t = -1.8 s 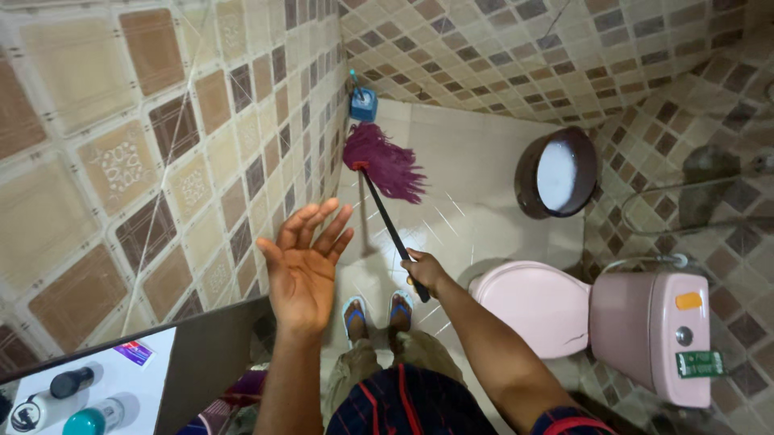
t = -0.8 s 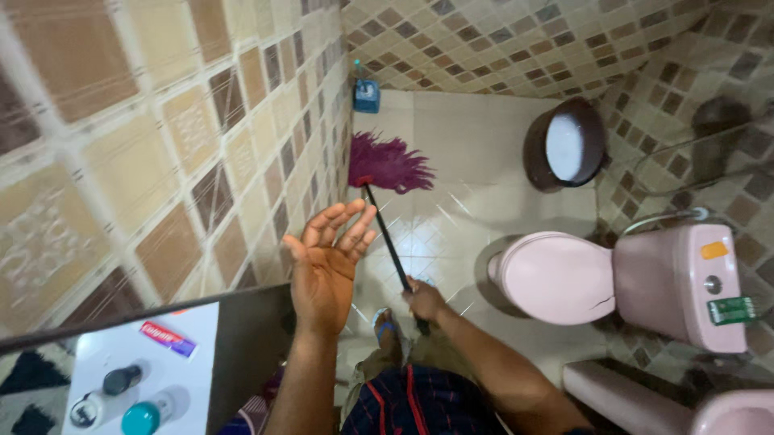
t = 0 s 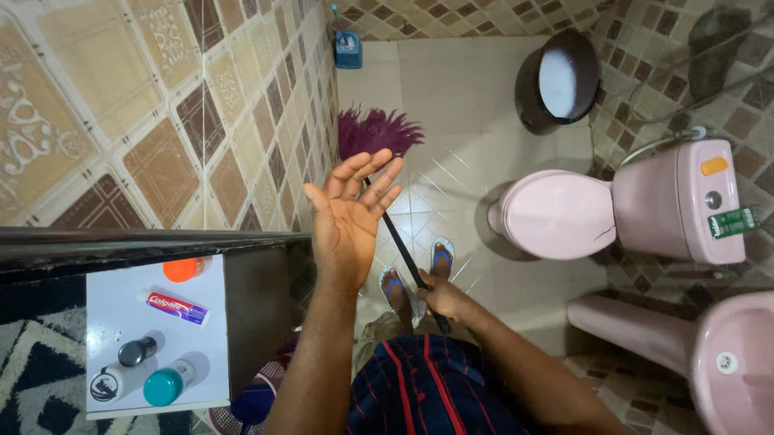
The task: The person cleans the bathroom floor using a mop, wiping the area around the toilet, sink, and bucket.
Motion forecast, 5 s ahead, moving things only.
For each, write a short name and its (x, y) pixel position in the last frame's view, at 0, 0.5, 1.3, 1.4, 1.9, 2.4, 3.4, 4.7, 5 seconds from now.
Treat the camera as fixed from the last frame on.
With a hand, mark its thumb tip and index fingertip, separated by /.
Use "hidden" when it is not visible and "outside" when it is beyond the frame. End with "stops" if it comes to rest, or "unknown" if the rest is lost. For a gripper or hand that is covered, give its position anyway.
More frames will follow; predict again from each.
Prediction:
purple string mop with black handle: (391, 227) (396, 215) (453, 211) (451, 203) (477, 202) (469, 174) (446, 189) (473, 100) (477, 62)
left hand: (304, 188)/(364, 157) (316, 199)/(372, 167) (428, 198)/(471, 161) (435, 200)/(477, 165) (469, 208)/(509, 170) (457, 201)/(492, 163) (334, 157)/(393, 130) outside outside
right hand: (418, 292)/(419, 270) (421, 263)/(424, 246) (491, 274)/(490, 261) (483, 258)/(484, 244) (519, 266)/(515, 254) (494, 234)/(497, 225) (466, 254)/(467, 244) (486, 165)/(487, 159) (477, 122)/(480, 118)

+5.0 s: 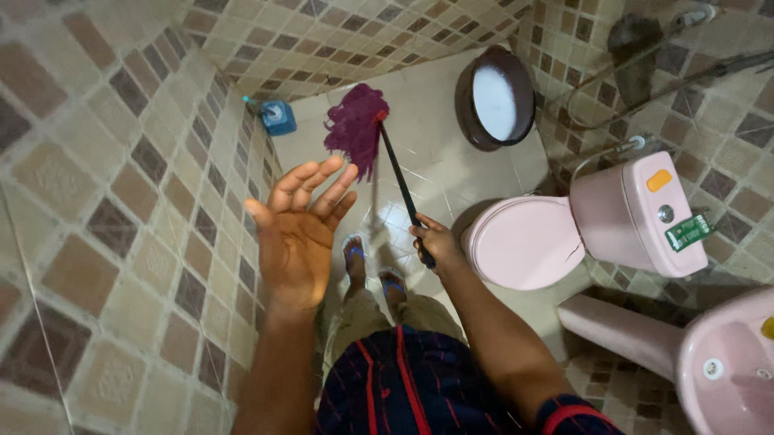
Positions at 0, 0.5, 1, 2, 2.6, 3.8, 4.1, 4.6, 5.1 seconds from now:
purple string mop with black handle: (395, 166) (405, 164) (406, 122) (435, 98) (446, 104) (437, 69) (443, 65) (441, 82) (432, 45)
left hand: (246, 208)/(313, 166) (265, 52)/(339, 44) outside/(346, 4) outside outside outside outside outside outside
right hand: (411, 230)/(415, 216) (423, 239)/(429, 229) (400, 184)/(413, 180) (425, 158)/(431, 157) (440, 159)/(442, 159) (417, 118)/(423, 124) (422, 110)/(430, 115) (423, 151)/(425, 154) (403, 91)/(410, 99)

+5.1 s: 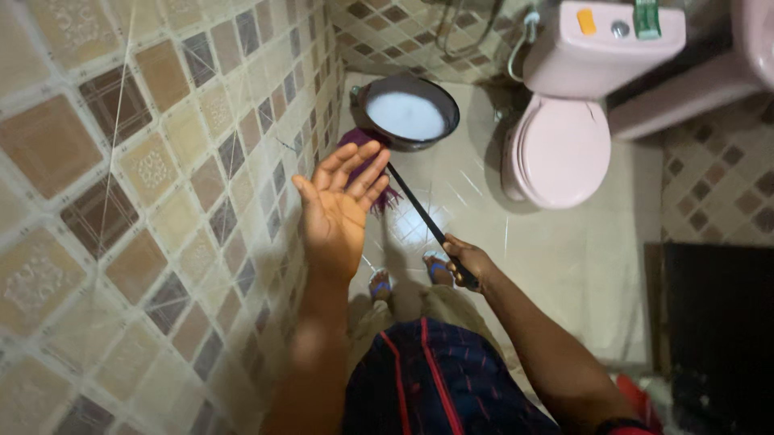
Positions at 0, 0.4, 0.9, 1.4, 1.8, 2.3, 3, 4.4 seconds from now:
purple string mop with black handle: (409, 196) (424, 227) (428, 223) (467, 245) (464, 228) (506, 261) (504, 224) (465, 223)
left hand: (294, 179)/(350, 147) (330, 161)/(389, 150) (358, 160)/(418, 154) (423, 160)/(478, 157) (447, 162)/(498, 156) (495, 160)/(544, 156) (507, 133)/(553, 137) (463, 40)/(511, 70)
right hand: (447, 246)/(445, 236) (463, 297)/(461, 286) (446, 290)/(445, 279) (503, 323)/(498, 310) (479, 300)/(480, 289) (544, 345)/(541, 329) (512, 301)/(511, 290) (455, 307)/(451, 297)

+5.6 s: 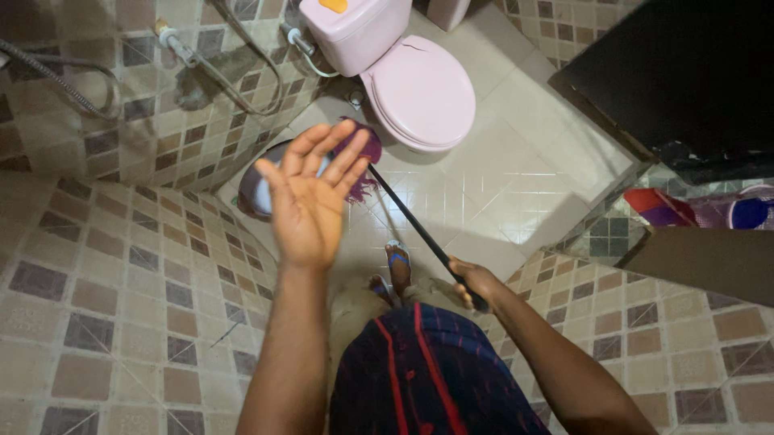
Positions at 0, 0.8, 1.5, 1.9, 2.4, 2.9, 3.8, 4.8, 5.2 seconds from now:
purple string mop with black handle: (402, 207) (368, 189) (342, 170) (375, 208) (385, 200) (412, 240) (441, 254) (460, 221) (448, 269)
left hand: (256, 164)/(321, 127) (188, 100)/(262, 77) (122, 93)/(205, 77) (204, 82)/(283, 79) (243, 98)/(319, 95) (345, 155)/(408, 151) (427, 210)/(485, 204) (380, 141)/(445, 154) (422, 148)/(480, 175)
right hand: (454, 265)/(446, 257) (420, 256)/(413, 252) (369, 228)/(364, 223) (411, 291)/(411, 284) (411, 273)/(410, 265) (436, 311)/(434, 297) (456, 334)/(456, 320) (439, 291)/(448, 282) (421, 357)/(427, 347)

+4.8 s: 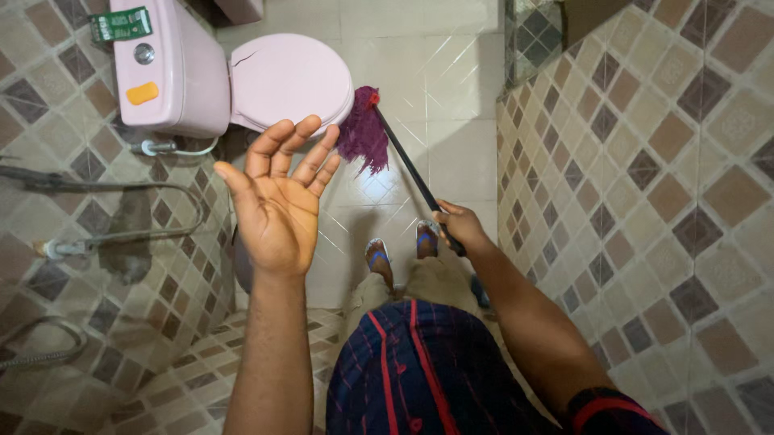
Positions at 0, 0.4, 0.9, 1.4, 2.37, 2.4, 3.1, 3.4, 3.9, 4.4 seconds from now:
purple string mop with black handle: (400, 150) (430, 193) (431, 162) (460, 179) (509, 129) (510, 134) (528, 120) (540, 114) (493, 172) (473, 110)
left hand: (217, 169)/(285, 124) (258, 139)/(330, 110) (301, 136)/(371, 112) (341, 117)/(402, 97) (450, 90)/(497, 82) (456, 88)/(503, 81) (532, 61)/(573, 61) (529, 67)/(570, 68) (526, 51)/(569, 53) (397, 57)/(452, 58)
right hand: (438, 215)/(439, 202) (474, 273)/(473, 262) (449, 237)/(453, 226) (485, 264)/(486, 254) (512, 205)/(505, 203) (513, 211)/(506, 210) (521, 184)/(516, 186) (542, 186)/(539, 180) (500, 266)/(501, 250) (473, 173)/(469, 176)

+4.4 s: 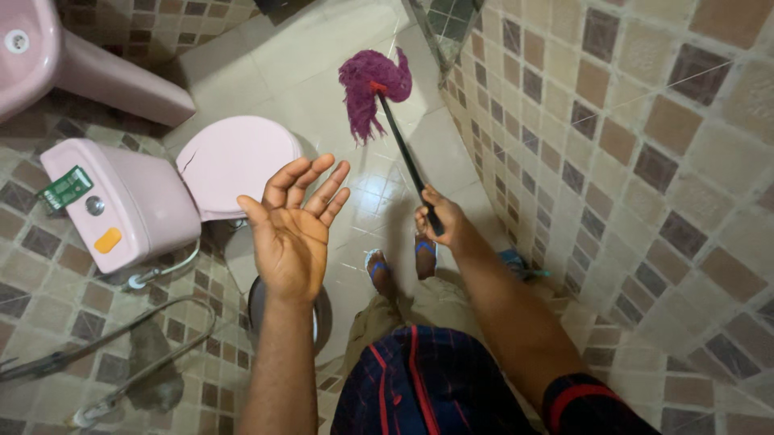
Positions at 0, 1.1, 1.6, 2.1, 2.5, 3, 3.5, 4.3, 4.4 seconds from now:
purple string mop with black handle: (397, 134) (343, 137) (362, 173) (361, 117) (395, 140) (389, 95) (397, 133) (352, 123) (366, 144)
left hand: (238, 200)/(301, 162) (119, 248)/(193, 201) (157, 221)/(229, 183) (165, 203)/(233, 159) (226, 138)/(289, 101) (252, 121)/(310, 81) (260, 119)/(315, 80) (165, 158)/(233, 115) (168, 152)/(237, 112)
right hand: (423, 190)/(421, 194) (369, 199)/(372, 188) (395, 258)/(397, 238) (391, 173)/(392, 164) (444, 215)/(437, 206) (434, 153)/(427, 150) (451, 207)/(444, 209) (402, 185)/(397, 183) (417, 211)/(413, 211)

